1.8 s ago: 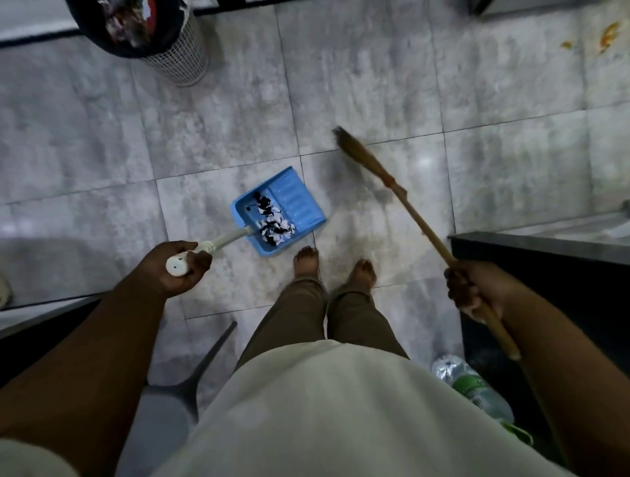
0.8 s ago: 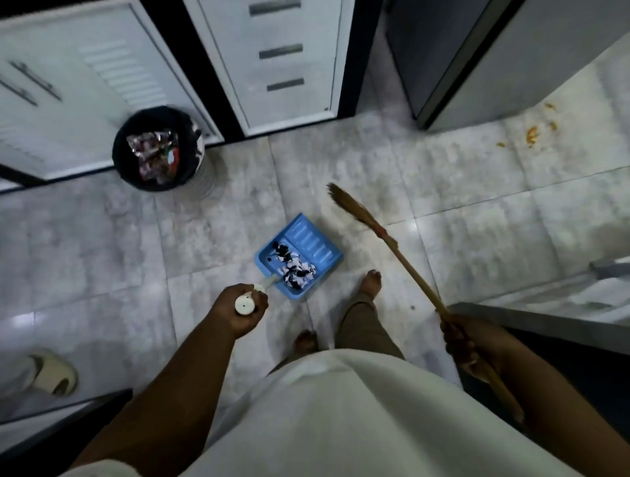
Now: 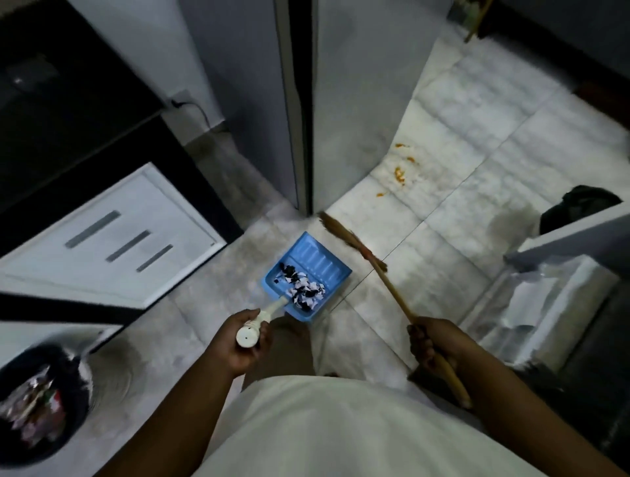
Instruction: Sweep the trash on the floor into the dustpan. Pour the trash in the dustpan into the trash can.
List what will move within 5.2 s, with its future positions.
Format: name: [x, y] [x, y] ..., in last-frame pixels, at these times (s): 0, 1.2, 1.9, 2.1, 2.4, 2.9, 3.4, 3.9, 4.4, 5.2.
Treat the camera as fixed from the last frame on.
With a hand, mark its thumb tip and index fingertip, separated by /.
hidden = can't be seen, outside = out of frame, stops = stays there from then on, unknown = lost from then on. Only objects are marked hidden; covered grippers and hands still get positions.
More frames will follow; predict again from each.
blue dustpan with long white handle: [306, 278] [533, 87] [627, 29] outside outside outside outside outside outside outside
straw broom with wooden handle: [388, 283] [587, 122] outside outside outside outside outside outside outside outside
pile of black and white paper scraps: [301, 287] [542, 78] outside outside outside outside outside outside outside outside
left hand: [271, 312]/[275, 318] [502, 84]/[485, 105] [593, 19]/[580, 41] [617, 10]/[602, 34] outside outside outside outside outside outside
right hand: [415, 321]/[415, 329] [591, 151]/[594, 146] outside outside outside outside outside outside outside outside

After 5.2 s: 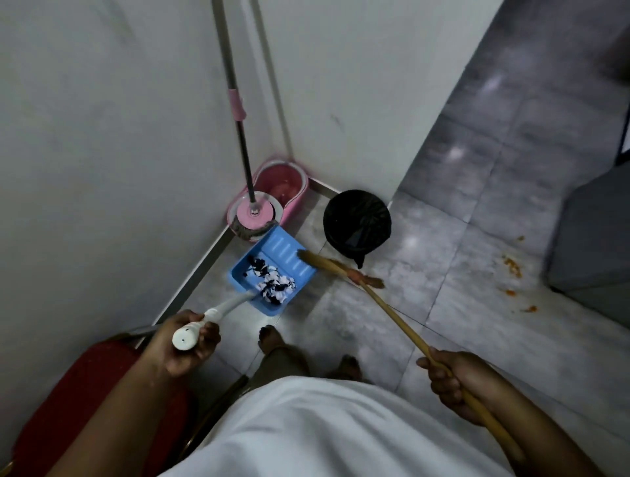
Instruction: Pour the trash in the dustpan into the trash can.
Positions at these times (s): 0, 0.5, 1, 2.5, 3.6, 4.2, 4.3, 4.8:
blue dustpan with long white handle: [272, 272] [300, 207] [321, 189] [351, 172] [399, 220] [418, 298] [431, 300] [541, 352]
straw broom with wooden handle: [396, 318] [435, 336] [441, 352] [438, 367] [474, 409] outside outside outside
pile of black and white paper scraps: [272, 281] [294, 215] [311, 186] [344, 217] [344, 217] [344, 217] [344, 217] hidden
left hand: [200, 324]/[214, 318] [246, 262]/[246, 262] [287, 250]/[287, 246] [297, 279]/[291, 240] [347, 237]/[351, 241] [532, 294]/[535, 310] [614, 310]/[594, 331] outside
right hand: [432, 354]/[422, 366] [473, 386]/[463, 394] [480, 416]/[470, 424] [467, 420]/[454, 426] outside outside outside outside

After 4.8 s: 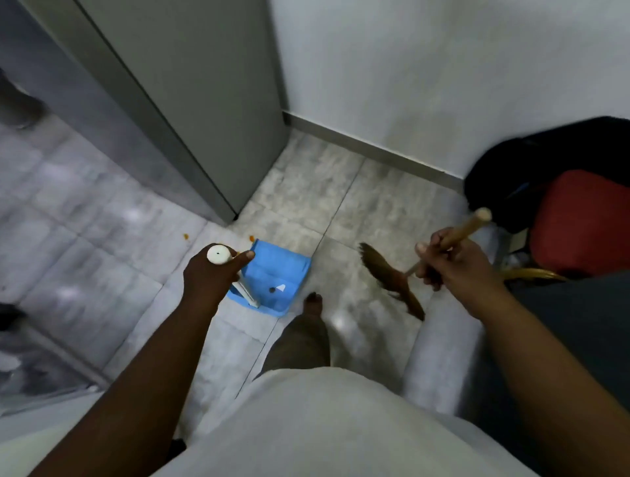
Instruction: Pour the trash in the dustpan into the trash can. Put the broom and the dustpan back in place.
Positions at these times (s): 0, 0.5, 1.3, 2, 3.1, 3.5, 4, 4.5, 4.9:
blue dustpan with long white handle: [269, 279] [332, 214] [393, 183] [402, 180] [394, 180] stops
straw broom with wooden handle: [413, 270] [487, 170] [481, 103] [465, 98] [455, 74] stops
left hand: [256, 246]/[240, 252] [332, 113]/[324, 109] [432, 82]/[437, 78] [449, 69]/[455, 64] [423, 45]/[407, 30] [319, 46]/[284, 31] [84, 313]/[6, 350] outside outside
right hand: [426, 230]/[431, 244] [534, 127]/[529, 148] [497, 80]/[497, 89] [473, 71]/[475, 82] [446, 40]/[456, 36] [342, 25]/[345, 1] [97, 247]/[65, 210] outside outside

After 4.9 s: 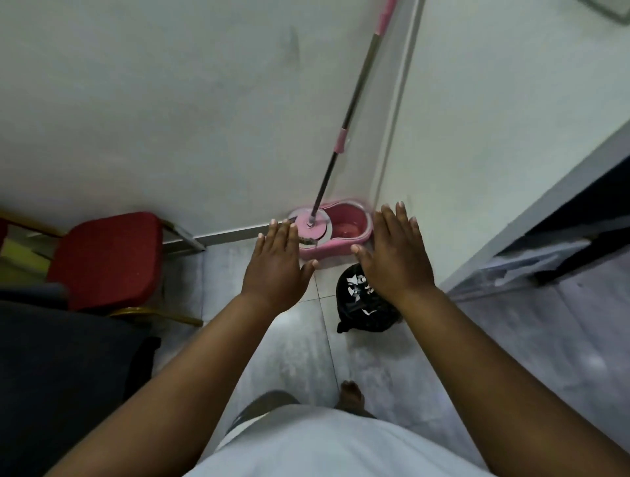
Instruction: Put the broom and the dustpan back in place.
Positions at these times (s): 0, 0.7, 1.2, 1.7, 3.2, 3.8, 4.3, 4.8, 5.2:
pink spin mop with metal pole: [342, 141] [342, 141] [342, 141] [361, 111] [395, 273] outside outside outside outside
left hand: [313, 254]/[290, 219] [283, 143]/[270, 121] [326, 113]/[319, 96] [343, 122]/[340, 113] [335, 264]/[350, 267] outside outside outside outside
right hand: [358, 241]/[381, 209] [315, 134]/[333, 114] [351, 85]/[371, 75] [363, 54]/[366, 64] [398, 173]/[400, 172] outside unknown

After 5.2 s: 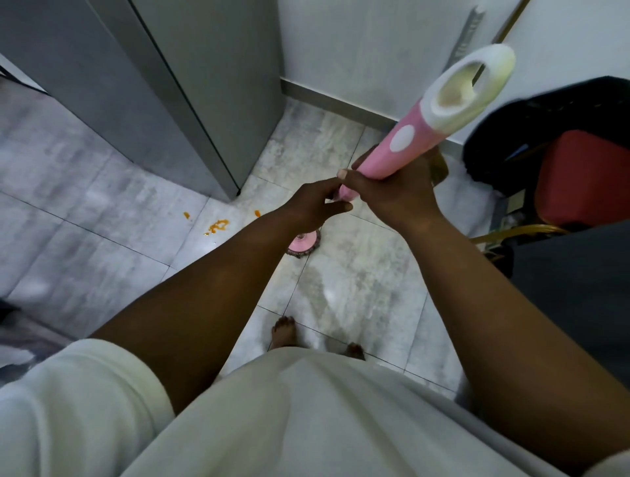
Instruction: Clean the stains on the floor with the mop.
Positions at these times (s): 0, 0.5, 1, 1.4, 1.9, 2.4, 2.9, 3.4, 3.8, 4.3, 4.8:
pink spin mop with metal pole: [346, 193] [350, 201] [357, 216] [370, 254] [384, 316] [369, 300] [381, 284] [353, 223] [347, 199] [416, 221] [361, 151]
left hand: [349, 206]/[349, 193] [348, 211]/[348, 200] [352, 227]/[354, 216] [376, 271]/[375, 249] [383, 323]/[384, 304] [360, 288]/[362, 287] [362, 262]/[370, 267] [338, 210]/[345, 214] [330, 189]/[338, 192] [392, 211]/[401, 215] [343, 147]/[351, 149]
right hand: [342, 171]/[358, 174] [353, 191]/[364, 181] [360, 210]/[369, 204] [410, 270]/[394, 249] [411, 334]/[398, 346] [385, 312]/[370, 317] [396, 289]/[385, 295] [361, 223]/[352, 230] [353, 200]/[347, 204] [431, 210]/[414, 226] [368, 145]/[362, 153]

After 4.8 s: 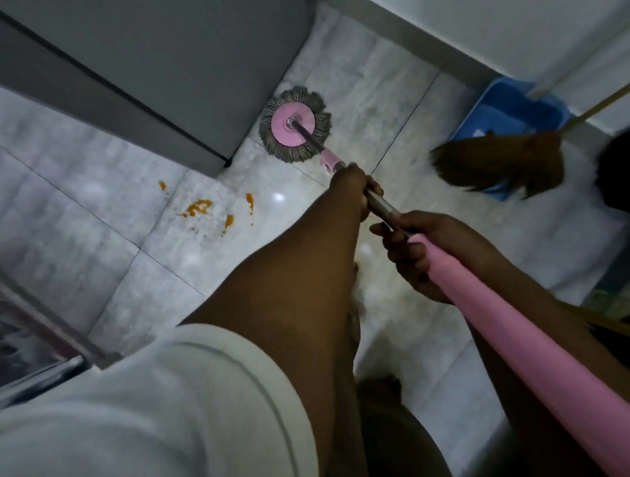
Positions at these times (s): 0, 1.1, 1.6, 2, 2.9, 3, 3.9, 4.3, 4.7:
pink spin mop with metal pole: [381, 208] [454, 228] [437, 186] [521, 343] [471, 216] [463, 275] [290, 336] [310, 432] outside
left hand: [359, 165]/[370, 181] [422, 178]/[434, 192] [411, 141]/[425, 160] [481, 263]/[493, 286] [453, 176]/[463, 190] [444, 216]/[455, 235] [277, 276]/[284, 296] [300, 354]/[306, 379] [290, 412]/[298, 436]
right hand: [391, 222]/[376, 228] [484, 241]/[452, 245] [461, 196]/[443, 203] [621, 425]/[528, 376] [491, 240]/[465, 244] [491, 312]/[455, 301] [282, 370]/[271, 378] outside outside

